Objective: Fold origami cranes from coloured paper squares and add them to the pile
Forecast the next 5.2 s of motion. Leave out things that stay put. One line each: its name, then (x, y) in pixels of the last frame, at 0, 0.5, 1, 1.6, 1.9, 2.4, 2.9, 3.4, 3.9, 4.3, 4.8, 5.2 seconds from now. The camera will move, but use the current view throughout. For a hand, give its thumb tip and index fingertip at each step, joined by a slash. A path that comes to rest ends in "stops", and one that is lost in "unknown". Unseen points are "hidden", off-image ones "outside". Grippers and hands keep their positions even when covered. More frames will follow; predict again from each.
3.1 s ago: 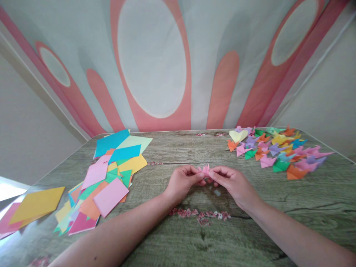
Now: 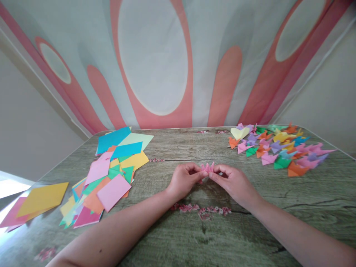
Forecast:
pink origami crane: (207, 170) (207, 169) (206, 169) (214, 199) (209, 211) (209, 213) (209, 213) (210, 213) (208, 216) (209, 215) (208, 212) (209, 212)
left hand: (211, 173)/(203, 177) (206, 173)/(205, 176) (203, 174)/(203, 176) (211, 202)/(210, 192) (207, 211)/(204, 210) (209, 213)/(205, 213) (209, 214)/(206, 214) (208, 214)/(206, 214) (210, 214)/(201, 216) (199, 226)/(209, 218) (201, 234)/(209, 217) (202, 246)/(215, 224)
right hand: (209, 173)/(209, 178) (209, 173)/(210, 177) (211, 172)/(211, 172) (220, 197)/(222, 202) (214, 210)/(216, 215) (210, 212)/(212, 214) (210, 219)/(207, 203) (209, 223)/(205, 203) (224, 241)/(207, 229) (225, 229)/(210, 219) (221, 231)/(208, 219) (225, 227)/(212, 218)

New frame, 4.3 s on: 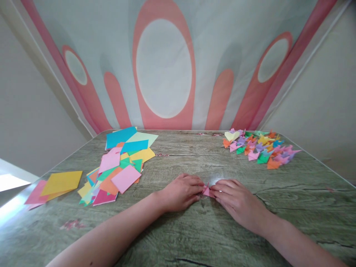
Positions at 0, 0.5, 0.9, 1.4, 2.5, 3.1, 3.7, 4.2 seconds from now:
left hand: (199, 199)/(207, 194) (200, 206)/(207, 195) (201, 211)/(211, 197) (210, 216)/(211, 191) (211, 216)/(210, 193) (207, 214)/(210, 205) (203, 208)/(213, 197) unknown
right hand: (219, 200)/(207, 194) (216, 203)/(206, 195) (219, 202)/(209, 195) (218, 201)/(208, 196) (218, 201)/(208, 197) (213, 195)/(208, 194) (211, 188)/(211, 192) (211, 189)/(211, 193)

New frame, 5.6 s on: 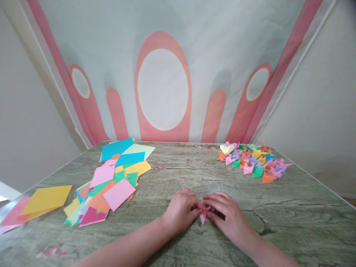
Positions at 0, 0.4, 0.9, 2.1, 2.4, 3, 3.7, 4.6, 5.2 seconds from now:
right hand: (206, 212)/(203, 207) (206, 215)/(202, 202) (205, 211)/(206, 211) (212, 223)/(200, 222) (212, 221)/(199, 219) (220, 207)/(207, 208) (221, 209)/(202, 205) (221, 211)/(202, 210) (211, 213)/(204, 209)

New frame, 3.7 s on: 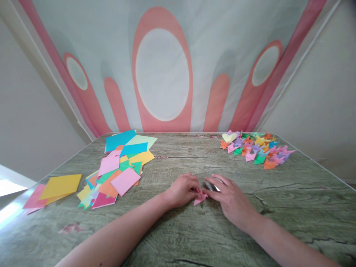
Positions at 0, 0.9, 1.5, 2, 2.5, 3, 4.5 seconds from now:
left hand: (204, 197)/(203, 198) (204, 199)/(202, 198) (204, 195)/(202, 195) (200, 188)/(196, 193) (200, 188)/(197, 192) (206, 198)/(202, 196) (203, 196)/(202, 194)
right hand: (222, 193)/(203, 189) (221, 194)/(203, 194) (212, 196)/(205, 193) (210, 196)/(203, 197) (211, 199)/(202, 204) (208, 196)/(209, 198) (209, 193)/(209, 190)

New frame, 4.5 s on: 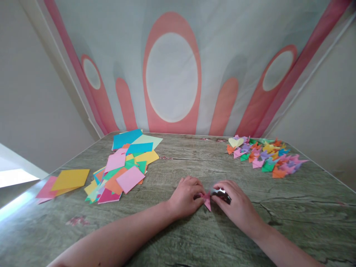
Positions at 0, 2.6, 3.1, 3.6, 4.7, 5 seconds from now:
pink origami crane: (207, 200) hidden hidden (292, 180) stops
small green paper square: hidden hidden hidden hidden (137, 152) (125, 139)
left hand: (207, 200)/(206, 198) (202, 192)/(200, 193) (168, 155)/(171, 155) (141, 170)/(143, 163) (135, 147)/(135, 147) (120, 132)/(118, 133)

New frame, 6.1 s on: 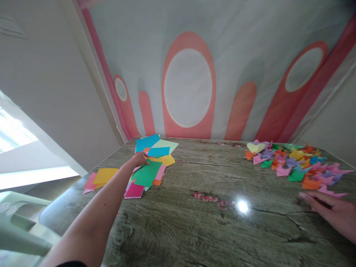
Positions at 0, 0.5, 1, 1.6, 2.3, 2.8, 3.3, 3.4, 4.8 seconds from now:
small green paper square: hidden hidden (148, 164) (148, 164) (149, 161) (142, 137) (233, 194) (235, 191) (223, 186)
large green paper sheet: (146, 174) (147, 161) (140, 141) (146, 170) stops
left hand: (149, 158)/(148, 156) (142, 147)/(142, 147) (126, 138)/(124, 138) (143, 157)/(141, 155) (145, 158)/(143, 156) (134, 139)/(133, 136) (222, 188)/(220, 175) (229, 196)/(226, 171) (218, 193)/(217, 196)
right hand: (305, 198)/(304, 195) (304, 199)/(303, 197) (304, 199)/(302, 197) (303, 201)/(301, 197) (303, 199)/(301, 197) (305, 200)/(303, 197) (242, 199)/(230, 192) (238, 190)/(233, 190) (236, 198)/(238, 202)

